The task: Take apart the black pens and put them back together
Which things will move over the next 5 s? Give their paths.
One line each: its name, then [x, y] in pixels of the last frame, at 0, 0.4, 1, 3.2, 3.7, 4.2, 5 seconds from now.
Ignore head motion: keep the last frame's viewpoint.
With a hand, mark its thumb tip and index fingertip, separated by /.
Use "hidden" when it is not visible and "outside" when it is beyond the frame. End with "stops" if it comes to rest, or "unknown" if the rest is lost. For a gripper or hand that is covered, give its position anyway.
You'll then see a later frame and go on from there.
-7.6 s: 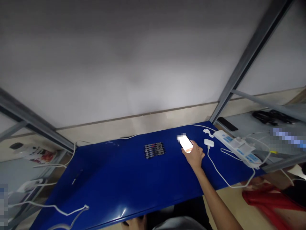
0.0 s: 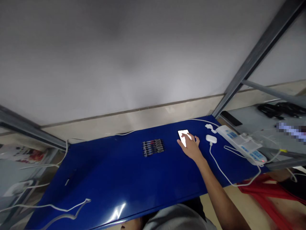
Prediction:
right hand: [180, 140]/[181, 137] [187, 141]/[187, 137] [191, 136]/[189, 133] [200, 135]/[190, 134] [196, 142]/[193, 137] [193, 158]/[190, 153] [169, 165]/[164, 165]

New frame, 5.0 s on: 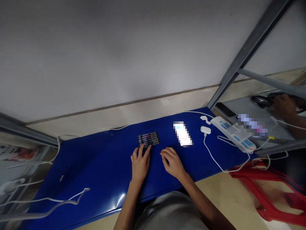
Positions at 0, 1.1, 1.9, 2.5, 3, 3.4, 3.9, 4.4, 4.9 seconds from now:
black pen (barrel): [149, 146] [150, 154] [151, 162] [151, 162] [151, 160] [151, 160] [150, 153] [150, 155] [147, 156]
left hand: [147, 155]/[150, 146] [148, 156]/[148, 155] [152, 163]/[154, 159] [151, 162]/[153, 160] [153, 162]/[153, 158] [152, 162]/[154, 158] [153, 154]/[153, 150] [153, 156]/[153, 153] [150, 154]/[150, 154]
right hand: [164, 156]/[159, 156] [161, 156]/[158, 150] [158, 163]/[157, 162] [158, 158]/[158, 162] [159, 159]/[154, 155] [158, 160]/[153, 153] [156, 152]/[153, 146] [156, 152]/[153, 147] [166, 142]/[162, 143]

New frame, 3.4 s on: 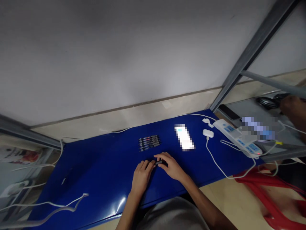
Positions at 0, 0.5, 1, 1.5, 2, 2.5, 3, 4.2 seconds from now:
black pen (barrel): [153, 165] [151, 158] [151, 159] [148, 160] [145, 159] [147, 159] [147, 161] [142, 160]
black pen grip tip section: hidden hidden hidden [164, 152] [165, 147] [163, 145] [167, 142] [167, 142]
left hand: [153, 167]/[155, 162] [154, 158]/[154, 154] [154, 160]/[154, 157] [151, 158]/[151, 159] [149, 158]/[150, 158] [150, 158]/[150, 159] [151, 158]/[149, 160] [146, 155]/[143, 164]
right hand: [159, 165]/[154, 157] [157, 156]/[154, 151] [157, 156]/[154, 152] [167, 146]/[164, 147] [167, 146]/[165, 142] [165, 146]/[163, 147] [158, 154]/[159, 158] [160, 153]/[161, 155]

